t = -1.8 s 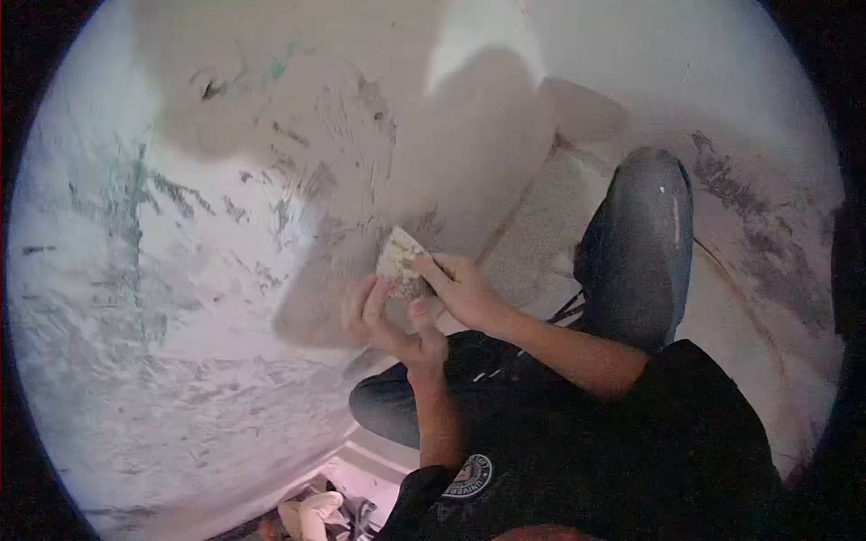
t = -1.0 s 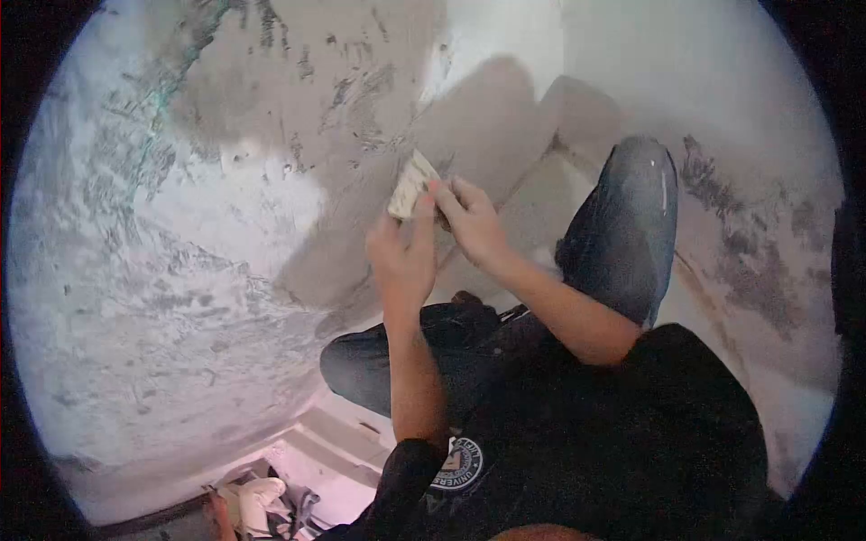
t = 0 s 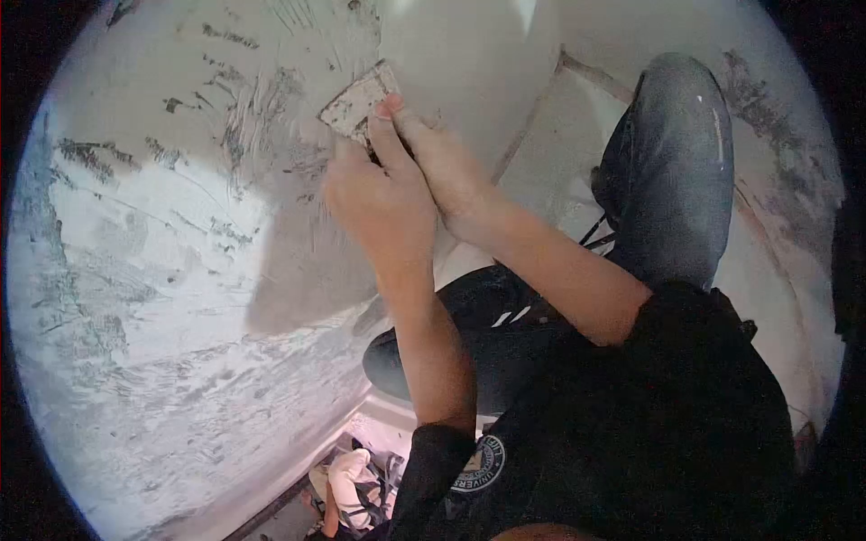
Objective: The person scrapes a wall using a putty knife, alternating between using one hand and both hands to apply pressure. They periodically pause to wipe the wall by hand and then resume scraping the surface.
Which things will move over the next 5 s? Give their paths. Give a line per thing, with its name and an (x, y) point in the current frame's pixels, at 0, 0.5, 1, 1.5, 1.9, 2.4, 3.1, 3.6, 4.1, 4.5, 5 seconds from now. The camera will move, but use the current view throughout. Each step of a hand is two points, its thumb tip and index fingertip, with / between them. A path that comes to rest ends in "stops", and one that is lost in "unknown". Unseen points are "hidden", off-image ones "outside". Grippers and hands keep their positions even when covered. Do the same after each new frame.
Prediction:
plaster-stained metal putty knife: (374, 115) (374, 108) (385, 105) (383, 109) (390, 95) (402, 82) (406, 60) (420, 72) (406, 90) (387, 66) (371, 52)
left hand: (379, 118)/(377, 148) (383, 93)/(386, 140) (393, 82)/(406, 121) (393, 89)/(410, 123) (407, 73)/(421, 111) (418, 74)/(424, 100) (416, 40)/(447, 76) (430, 47)/(447, 71) (408, 65)/(437, 98) (402, 54)/(416, 75) (390, 36)/(409, 61)
right hand: (391, 107)/(363, 139) (391, 92)/(365, 131) (399, 87)/(376, 132) (401, 87)/(389, 136) (411, 80)/(392, 123) (426, 66)/(409, 109) (425, 49)/(418, 83) (432, 55)/(432, 94) (415, 66)/(411, 107) (408, 61)/(402, 87) (395, 50)/(394, 80)

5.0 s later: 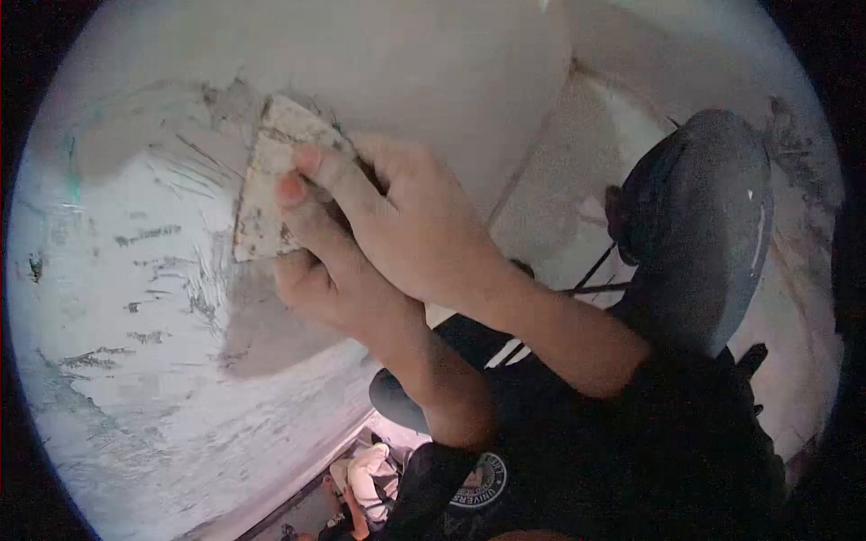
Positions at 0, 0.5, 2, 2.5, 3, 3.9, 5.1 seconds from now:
plaster-stained metal putty knife: (296, 183) (294, 180) (439, 369) (369, 243) (436, 70) (356, 241) (301, 280)
left hand: (301, 183)/(350, 175) (291, 181)/(344, 176) (391, 380)/(420, 370) (395, 359)/(403, 349) (422, 359)/(427, 354) (340, 409)/(313, 366) (295, 304)/(312, 294)
right hand: (322, 178)/(340, 193) (313, 181)/(339, 197) (451, 381)/(433, 328) (372, 243)/(359, 195) (433, 142)/(411, 111) (344, 282)/(366, 215) (298, 296)/(312, 245)

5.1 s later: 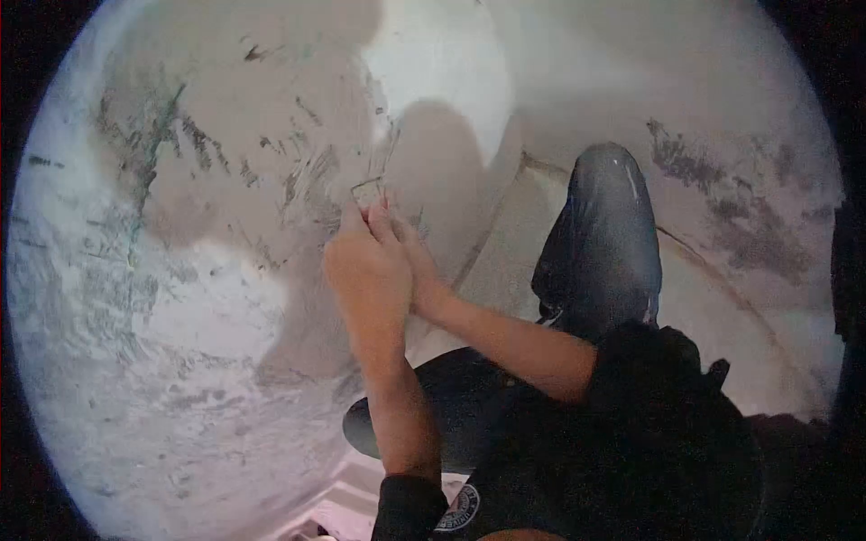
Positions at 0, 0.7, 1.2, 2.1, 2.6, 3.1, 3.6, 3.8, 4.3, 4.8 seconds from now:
plaster-stained metal putty knife: (372, 204) (388, 198) (388, 169) (389, 177) (395, 185) (427, 156) (533, 145) (525, 145) (543, 157) (401, 214)
left hand: (384, 195)/(376, 216) (391, 185)/(389, 211) (395, 168)/(395, 195) (389, 163)/(389, 186) (391, 173)/(388, 193) (421, 169)/(409, 173) (439, 178)/(400, 159) (486, 199)/(472, 162) (456, 174)/(425, 141) (398, 232)/(408, 219)
right hand: (358, 223)/(375, 196) (370, 238)/(381, 191) (381, 208)/(392, 170) (379, 205)/(404, 154) (385, 207)/(418, 146) (424, 157)/(432, 147) (535, 126)/(525, 152) (523, 125)/(520, 148) (541, 132)/(532, 143) (404, 223)/(401, 218)

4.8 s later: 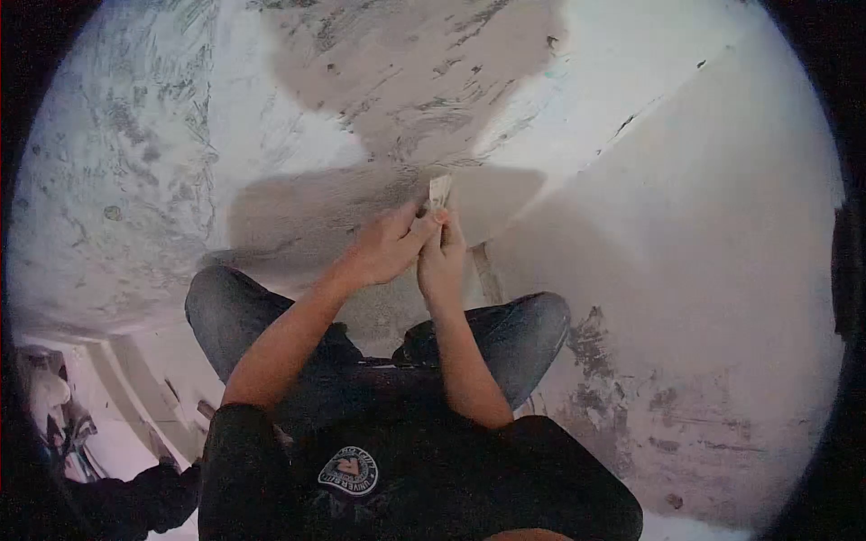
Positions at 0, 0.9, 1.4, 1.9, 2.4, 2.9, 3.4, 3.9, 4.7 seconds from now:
plaster-stained metal putty knife: (438, 202) (440, 189) (458, 180) (439, 181) (455, 175) (463, 176) (472, 176) (441, 280) (466, 155)
left hand: (437, 212)/(430, 208) (443, 192)/(434, 196) (452, 190)/(445, 197) (442, 193)/(429, 201) (463, 188)/(440, 192) (474, 196)/(444, 198) (483, 195)/(456, 193) (435, 274)/(432, 277) (391, 283)/(391, 275)
right hand: (438, 210)/(427, 202) (436, 193)/(414, 195) (447, 191)/(431, 193) (427, 193)/(419, 186) (428, 184)/(421, 187) (424, 188)/(428, 182) (457, 186)/(467, 180) (444, 294)/(454, 276) (485, 155)/(487, 140)

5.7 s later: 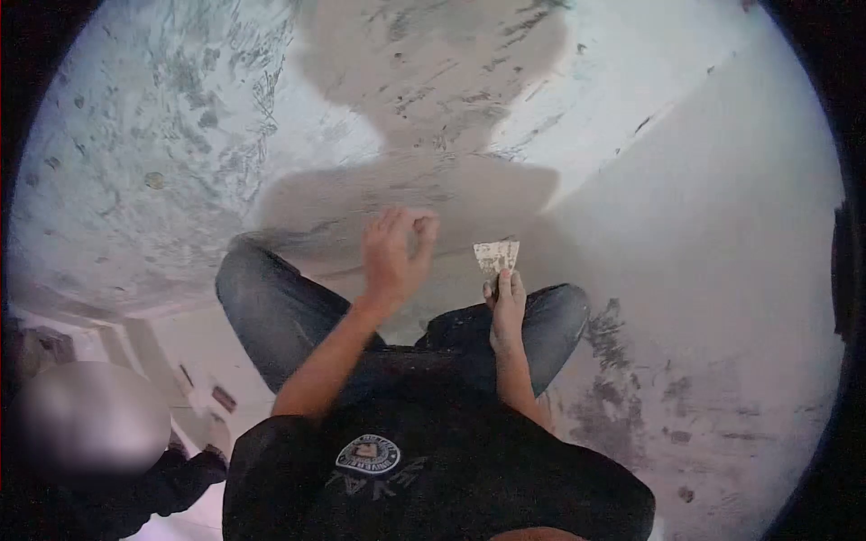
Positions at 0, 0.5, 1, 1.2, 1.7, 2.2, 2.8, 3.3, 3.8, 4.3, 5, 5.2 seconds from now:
plaster-stained metal putty knife: (498, 264) (451, 254) (460, 249) (447, 228) (484, 203) (453, 170) (495, 172) (474, 171) (465, 175) (483, 172) (466, 171) (473, 178)
left hand: (441, 238)/(435, 223) (493, 382)/(510, 337) (454, 333)/(460, 283) (484, 389)/(505, 341) (465, 380)/(466, 333) (402, 359)/(405, 321) (499, 241)/(506, 208) (493, 242)/(493, 218) (496, 242)/(492, 220) (498, 251)/(491, 230) (519, 249)/(492, 232) (516, 258)/(486, 238)
right hand: (507, 264)/(496, 273) (453, 251)/(448, 255) (446, 261)/(440, 264) (444, 238)/(442, 248) (505, 196)/(469, 216) (455, 166)/(434, 183) (406, 179)/(435, 167) (417, 184)/(430, 174) (407, 188)/(413, 179) (422, 191)/(424, 186) (407, 190)/(405, 182) (427, 195)/(425, 194)

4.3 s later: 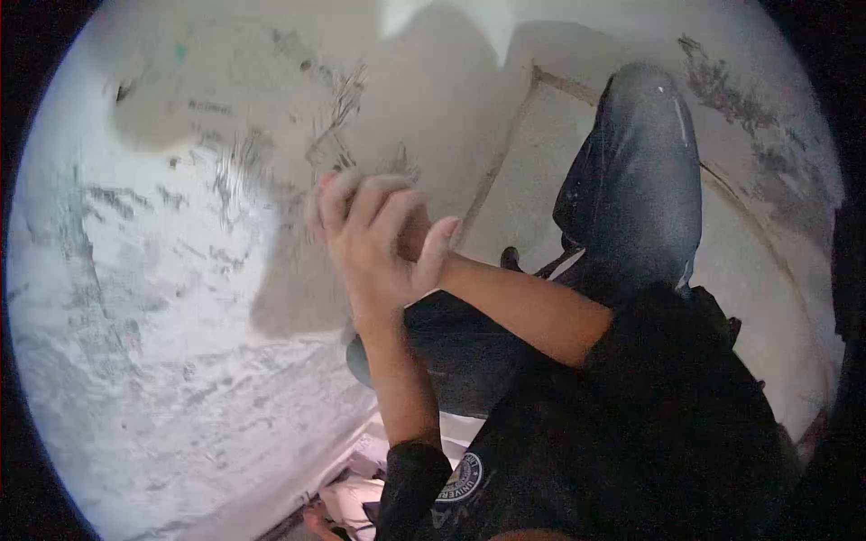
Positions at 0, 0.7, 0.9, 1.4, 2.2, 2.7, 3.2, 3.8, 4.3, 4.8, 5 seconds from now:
plaster-stained metal putty knife: (338, 164) (326, 192) (326, 201) (326, 190) (594, 46) (360, 107) (266, 88) (268, 77) (275, 76) (280, 62) (282, 72)
left hand: (437, 217)/(409, 202) (429, 216)/(404, 213) (426, 245)/(401, 235) (422, 219)/(388, 230) (487, 150)/(456, 105) (388, 175)/(357, 155) (392, 111)/(341, 60) (386, 84)/(341, 55) (413, 88)/(363, 66) (436, 57)/(369, 53) (420, 67)/(364, 63)
right hand: (339, 242)/(343, 226) (337, 247)/(339, 231) (342, 243)/(349, 233) (337, 241)/(341, 234) (600, 47)/(565, 56) (394, 96)/(390, 92) (306, 113)/(325, 118) (300, 112)/(319, 112) (310, 148)/(319, 121) (324, 142)/(332, 118) (318, 154)/(325, 132)

